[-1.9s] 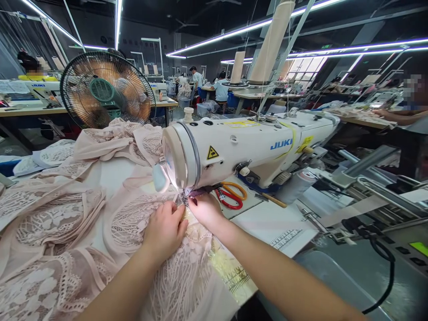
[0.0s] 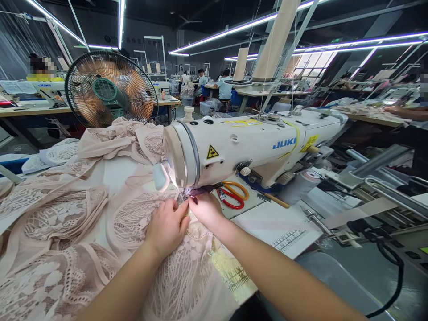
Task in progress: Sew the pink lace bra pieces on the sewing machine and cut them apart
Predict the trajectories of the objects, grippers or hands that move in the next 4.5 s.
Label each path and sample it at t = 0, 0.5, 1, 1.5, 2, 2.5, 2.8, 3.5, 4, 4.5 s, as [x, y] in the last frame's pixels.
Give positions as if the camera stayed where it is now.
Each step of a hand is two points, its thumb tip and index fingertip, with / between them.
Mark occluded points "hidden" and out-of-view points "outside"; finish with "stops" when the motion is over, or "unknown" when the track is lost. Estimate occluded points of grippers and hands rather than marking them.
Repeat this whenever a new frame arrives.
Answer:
left hand: [185, 216]/[188, 203] [184, 216]/[188, 203] [184, 216]/[187, 203] [184, 216]/[187, 207] [184, 217]/[187, 206] [184, 217]/[187, 207] [184, 217]/[187, 207] [184, 217]/[187, 208] [182, 215]/[186, 211] [176, 197]/[178, 199]

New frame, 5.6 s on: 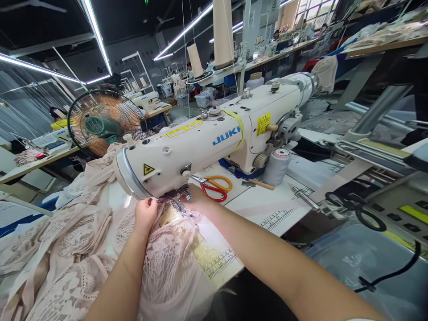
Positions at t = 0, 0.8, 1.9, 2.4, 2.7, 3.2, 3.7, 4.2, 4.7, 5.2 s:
left hand: [158, 200]/[160, 203] [149, 216]/[154, 215] [150, 213]/[158, 213] [151, 213]/[159, 211] [150, 213]/[157, 203] [151, 213]/[158, 204] [155, 213]/[161, 206] [162, 215]/[168, 213] stops
right hand: [182, 198]/[181, 197] [202, 225]/[204, 228] unknown

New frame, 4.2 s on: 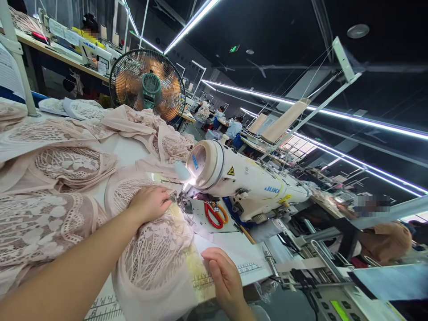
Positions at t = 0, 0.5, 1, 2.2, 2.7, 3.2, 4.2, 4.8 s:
left hand: [170, 201]/[169, 202] [170, 201]/[169, 201] [170, 201]/[169, 201] [169, 198]/[168, 197] [177, 185]/[174, 185] [163, 185]/[164, 188] [153, 199]/[152, 203] [153, 198]/[153, 204]

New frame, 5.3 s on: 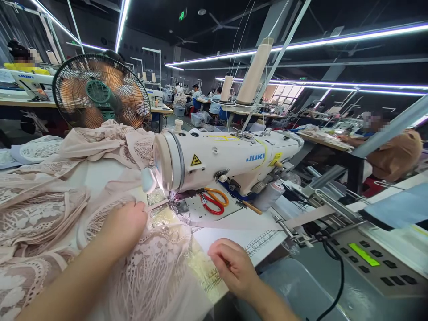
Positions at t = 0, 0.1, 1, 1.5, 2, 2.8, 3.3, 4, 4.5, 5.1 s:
pink lace bra piece: [139, 250] [139, 250] [141, 248] [145, 240] [144, 239] [144, 238] [143, 236] [143, 238] [145, 228] [147, 217]
left hand: [132, 221]/[139, 225] [132, 215]/[139, 215] [170, 240]/[171, 224] [177, 238]/[177, 223] [178, 235]/[176, 218] [177, 231]/[175, 216] [176, 230]/[173, 214] [173, 239]/[174, 229] [169, 266]/[169, 225] [158, 248]/[162, 213]
right hand: [216, 256]/[213, 264] [209, 278]/[200, 269] [183, 285]/[173, 251] [192, 281]/[178, 255] [192, 277]/[182, 251] [189, 272]/[180, 244] [187, 270]/[180, 243] [194, 263]/[184, 252] [194, 260]/[185, 241] [184, 259]/[182, 239]

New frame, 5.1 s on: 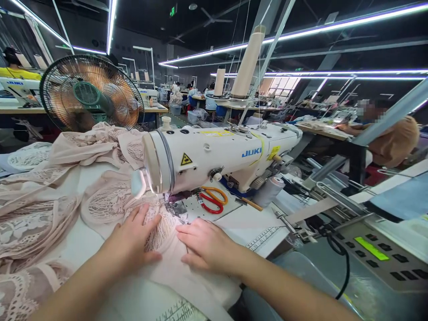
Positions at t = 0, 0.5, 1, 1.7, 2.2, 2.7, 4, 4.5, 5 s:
pink lace bra piece: [142, 221] [142, 217] [143, 215] [141, 210] [138, 210] [133, 207] [131, 203] stops
left hand: [154, 254]/[158, 216] [146, 234]/[145, 203] [146, 222]/[145, 199] [179, 274]/[184, 261] [168, 256]/[177, 238] [162, 235]/[169, 225] [170, 244]/[171, 236] [170, 241]/[172, 232] [168, 235]/[171, 222]
right hand: [182, 264]/[180, 243] [171, 259]/[175, 236] [174, 258]/[178, 239] [203, 265]/[211, 260] [203, 265]/[213, 256] unknown

